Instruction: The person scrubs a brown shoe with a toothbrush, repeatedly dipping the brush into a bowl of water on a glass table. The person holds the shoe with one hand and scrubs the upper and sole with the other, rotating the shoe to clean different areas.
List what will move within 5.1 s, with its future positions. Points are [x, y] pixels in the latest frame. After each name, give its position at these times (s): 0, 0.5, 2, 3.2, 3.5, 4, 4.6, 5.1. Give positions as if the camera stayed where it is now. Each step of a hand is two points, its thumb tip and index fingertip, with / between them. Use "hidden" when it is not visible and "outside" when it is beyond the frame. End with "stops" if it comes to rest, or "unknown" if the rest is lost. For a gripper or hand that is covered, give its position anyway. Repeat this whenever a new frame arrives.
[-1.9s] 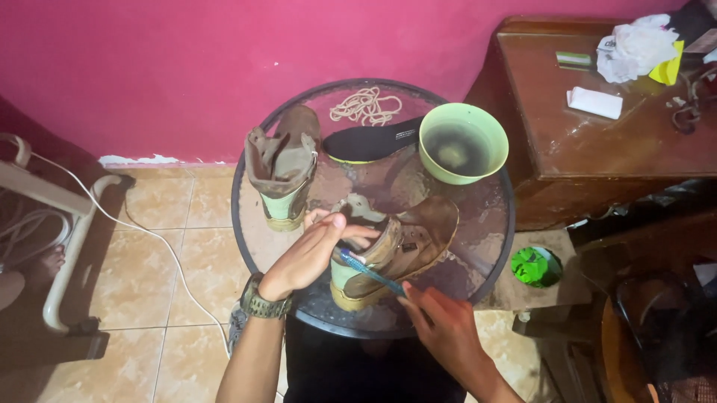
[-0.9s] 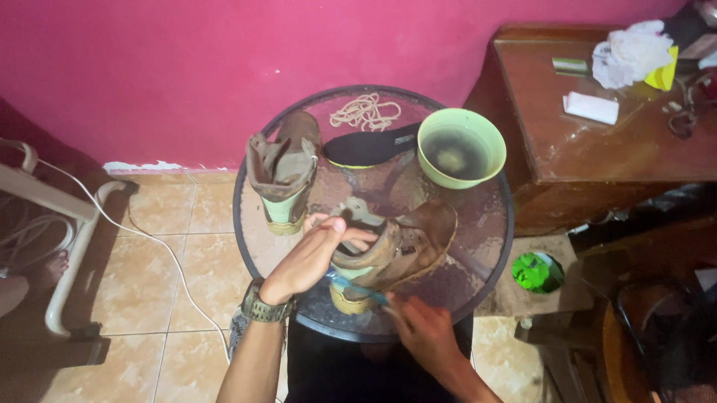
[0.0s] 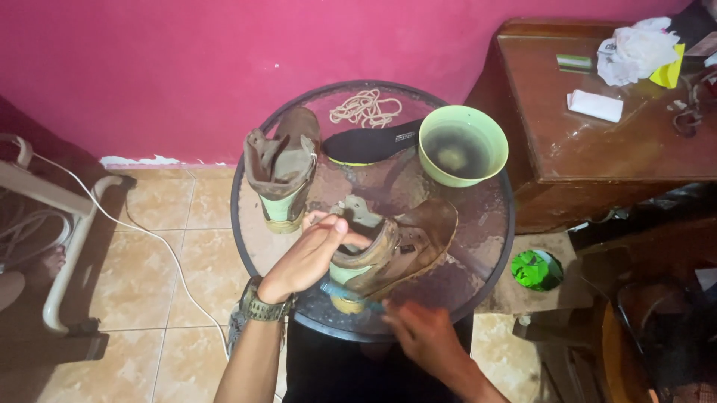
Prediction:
brown boot with tan sole: [393, 253] [392, 251] [409, 251] [413, 248] [414, 249] [420, 247] [416, 253] [402, 247]
blue toothbrush: [361, 299] [373, 293] [505, 169] [506, 167] [513, 178] [512, 187] [532, 168] [473, 232]
left hand: [341, 221]/[372, 245] [341, 220]/[370, 242] [389, 262]/[387, 263] [396, 271]/[387, 254] [411, 289]/[394, 252] [426, 290]/[407, 250] [400, 264]/[394, 251] [381, 238]/[373, 230]
right hand: [385, 320]/[384, 305] [393, 316]/[394, 302] [513, 187]/[510, 181] [513, 197]/[514, 189] [516, 209]/[520, 195] [511, 218]/[515, 200] [532, 200]/[537, 182] [484, 253]/[481, 235]

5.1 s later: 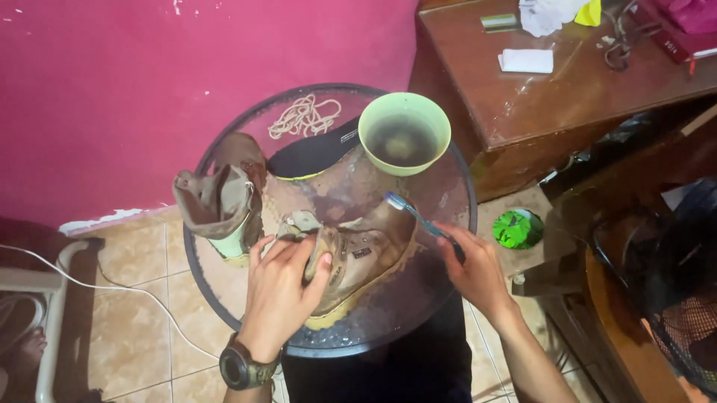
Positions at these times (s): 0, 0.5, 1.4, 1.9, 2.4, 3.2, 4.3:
brown boot with tan sole: [351, 260] [364, 258] [366, 258] [362, 256] [364, 254] [364, 256] [362, 262]
blue toothbrush: [426, 223] [431, 230] [414, 231] [429, 227] [442, 223] [456, 211] [413, 236]
left hand: [326, 258]/[319, 249] [364, 281]/[349, 261] [370, 287]/[354, 266] [367, 285]/[350, 265] [368, 286]/[351, 266] [369, 286]/[353, 264] [372, 301]/[293, 261]
right hand: [441, 241]/[434, 224] [448, 248]/[441, 234] [442, 251]/[428, 241] [443, 248]/[440, 236] [455, 238]/[448, 232] [471, 229]/[466, 219] [439, 260]/[430, 252]

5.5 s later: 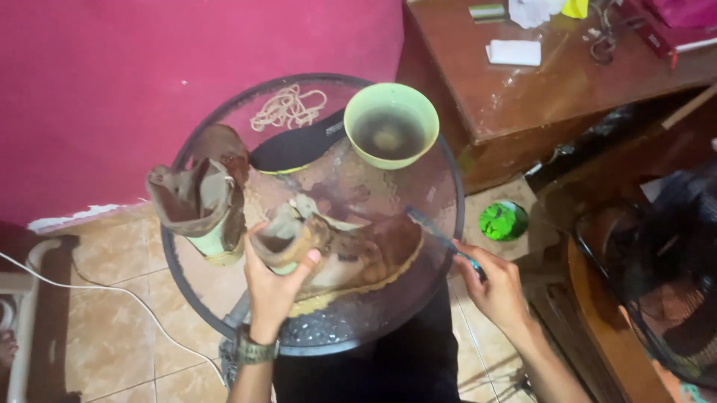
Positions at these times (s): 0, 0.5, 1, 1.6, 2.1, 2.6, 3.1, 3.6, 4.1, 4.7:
brown boot with tan sole: [338, 255] [337, 249] [336, 244] [340, 240] [338, 240] [338, 239] [342, 237] [336, 240] [339, 240] [331, 237]
blue toothbrush: [445, 241] [434, 262] [438, 261] [433, 265] [439, 249] [437, 257] [440, 253] [437, 250] [442, 246] [439, 258]
left hand: [317, 253]/[263, 220] [309, 233]/[279, 210] [308, 215]/[293, 194] [315, 207]/[306, 197] [312, 206]/[300, 196] [314, 206]/[295, 196] [314, 207]/[308, 195] stops
right hand: [457, 261]/[452, 249] [446, 285]/[446, 266] [453, 288]/[449, 285] [445, 287]/[444, 272] [447, 273]/[445, 256] [447, 281]/[447, 265] [448, 277]/[449, 262] [446, 269]/[445, 255] [450, 265]/[448, 254] [446, 281]/[446, 274]

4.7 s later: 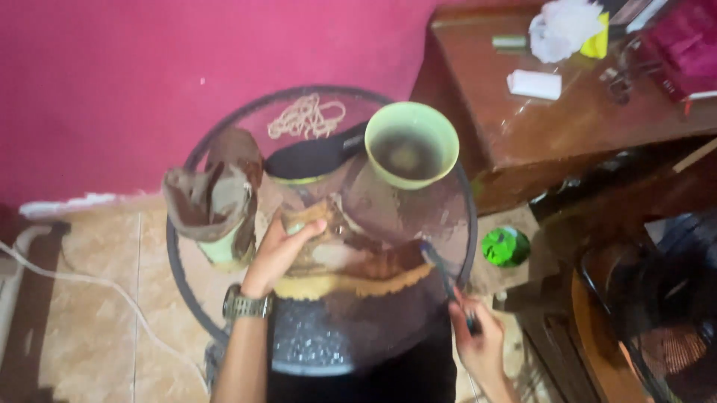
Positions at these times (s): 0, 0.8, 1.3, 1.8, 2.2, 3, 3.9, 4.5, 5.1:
left hand: [325, 220]/[327, 211] [323, 219]/[322, 214] [321, 219]/[325, 210] [323, 219]/[317, 210] [324, 219]/[325, 208] [323, 218]/[328, 214] [325, 216]/[328, 214] [321, 219]/[322, 209] [321, 232]/[273, 211]
right hand: [454, 308]/[454, 300] [455, 294]/[454, 279] [451, 294]/[449, 280] [453, 295]/[451, 283] [452, 306]/[452, 293] [456, 299]/[452, 288] [454, 303]/[452, 294] [449, 298]/[445, 294] [458, 306]/[457, 296]

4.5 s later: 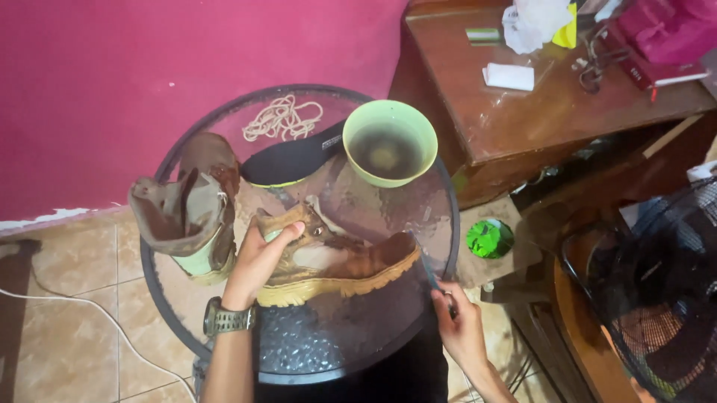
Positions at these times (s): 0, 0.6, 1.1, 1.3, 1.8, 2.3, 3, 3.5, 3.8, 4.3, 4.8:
brown boot with tan sole: [328, 260] [330, 269] [335, 279] [336, 282] [339, 290] [343, 301] [348, 299] [346, 297] [346, 296] [347, 294] [347, 283]
blue toothbrush: [432, 275] [438, 276] [437, 301] [447, 276] [429, 279] [439, 290] [458, 308] [454, 295] [448, 291] [457, 281] [438, 278]
left hand: [300, 223]/[302, 212] [301, 237]/[251, 217] [306, 260]/[258, 227] [310, 274]/[266, 245] [324, 309]/[266, 264] [321, 320]/[270, 266] [326, 321]/[271, 272] [326, 322]/[268, 276] [324, 321]/[267, 277] [329, 323]/[269, 286] [322, 341]/[298, 324]
right hand: [435, 294]/[432, 290] [444, 302]/[443, 292] [449, 322]/[442, 311] [456, 303]/[456, 287] [440, 310]/[438, 294] [453, 319]/[449, 297] [468, 333]/[466, 313] [463, 316]/[461, 300] [457, 318]/[454, 300] [464, 304]/[463, 294] [445, 296]/[438, 293]

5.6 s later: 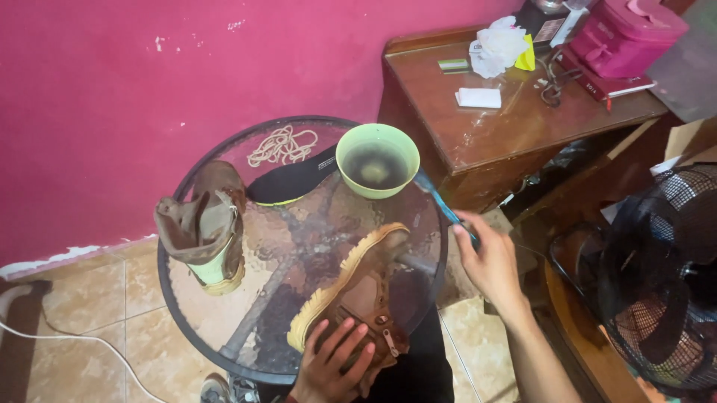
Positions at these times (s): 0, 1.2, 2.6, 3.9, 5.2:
brown boot with tan sole: [356, 300] [347, 291] stops
blue toothbrush: [445, 208] [424, 151] [307, 313] [418, 237] [408, 245]
left hand: [364, 364]/[372, 348] [366, 369]/[372, 335] [365, 352]/[365, 331] stops
right hand: [457, 227]/[452, 215] [435, 177]/[434, 166] [366, 334]/[353, 334] [429, 256]/[427, 255] [420, 265]/[417, 260]

